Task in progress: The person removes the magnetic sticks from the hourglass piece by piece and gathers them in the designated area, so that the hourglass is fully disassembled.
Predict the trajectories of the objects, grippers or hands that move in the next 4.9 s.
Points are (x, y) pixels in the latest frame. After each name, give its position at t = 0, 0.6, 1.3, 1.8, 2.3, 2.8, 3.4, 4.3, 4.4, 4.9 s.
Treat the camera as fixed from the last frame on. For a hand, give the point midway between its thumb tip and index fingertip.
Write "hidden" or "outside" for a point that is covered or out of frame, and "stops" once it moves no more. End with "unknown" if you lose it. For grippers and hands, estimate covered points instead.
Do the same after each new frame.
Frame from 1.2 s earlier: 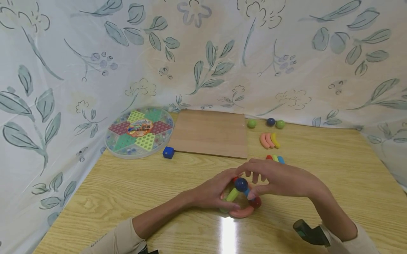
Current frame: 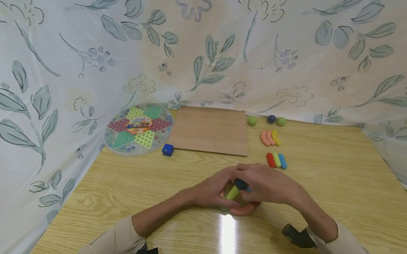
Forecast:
dark blue magnetic ball: (241, 183) (241, 183) (253, 161) (287, 124) (297, 117) (293, 123) (290, 123) (286, 122) stops
right hand: (242, 190) (246, 194) (248, 165) (284, 126) (299, 118) (296, 122) (294, 122) (284, 125) (276, 135) (249, 191)

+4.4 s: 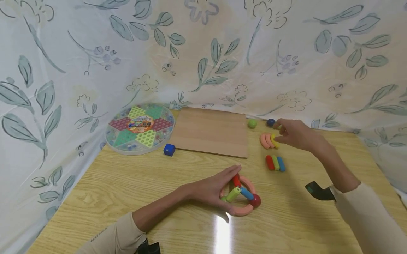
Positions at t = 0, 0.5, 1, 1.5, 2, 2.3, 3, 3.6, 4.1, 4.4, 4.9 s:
blue magnetic stick: (247, 193) (247, 193) (245, 192) (248, 188) (248, 184) (249, 179) (278, 149) (288, 150) (286, 163) stops
right hand: (276, 137) (251, 190) (248, 201) (248, 198) (248, 193) (249, 184) (278, 151) (289, 152) (287, 160) (287, 159) (287, 155)

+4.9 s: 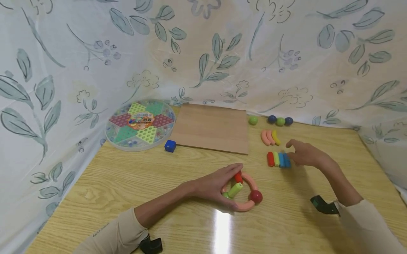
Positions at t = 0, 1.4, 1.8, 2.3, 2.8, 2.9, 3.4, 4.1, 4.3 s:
red magnetic stick: (238, 178) (238, 176) (244, 172) (265, 145) (294, 155) (296, 157) (294, 161) stops
left hand: (242, 186) (248, 192) (248, 188) (243, 187) stops
right hand: (289, 152) (239, 181) (246, 178) (265, 147) (294, 153) stops

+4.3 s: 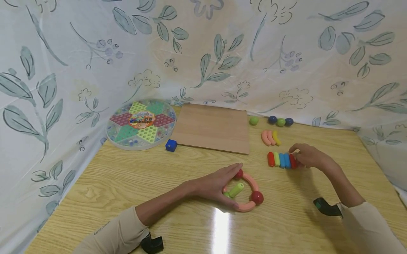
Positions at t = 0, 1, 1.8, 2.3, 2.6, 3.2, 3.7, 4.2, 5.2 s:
lime green magnetic stick: (237, 190) (237, 190) (237, 190) (237, 190) (237, 190) (239, 188) (244, 174) (268, 150) (300, 160)
right hand: (296, 155) (272, 159) (237, 193) (234, 195) (234, 195) (237, 194) (242, 176) (268, 151) (304, 159)

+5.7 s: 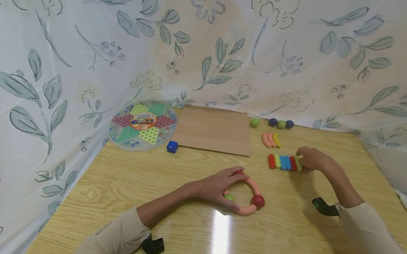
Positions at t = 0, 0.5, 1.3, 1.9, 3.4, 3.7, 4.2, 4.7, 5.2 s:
red magnetic ball: (258, 201) (258, 201) (249, 190) (249, 187) (249, 186) (248, 186) (250, 187) (252, 187) (263, 167)
pink curved magnetic stick: (253, 186) (253, 186) (241, 176) hidden hidden hidden hidden (245, 178) (245, 178)
pink magnetic ring base with green ball: (244, 210) (244, 210) (241, 204) (239, 202) hidden hidden hidden (242, 200) (241, 201)
left hand: (246, 194) (247, 195) (242, 188) (241, 187) unknown

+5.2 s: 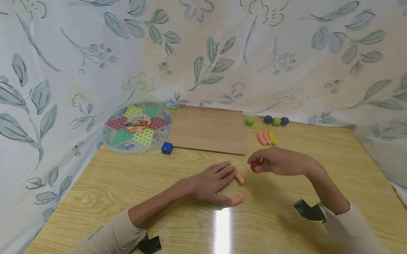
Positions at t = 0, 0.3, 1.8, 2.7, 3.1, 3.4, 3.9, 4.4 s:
red magnetic ball: (256, 167) (264, 143) (258, 118) stops
right hand: (254, 170) (263, 147) (260, 118) (261, 122) (250, 144) (245, 170) (238, 178) (235, 179)

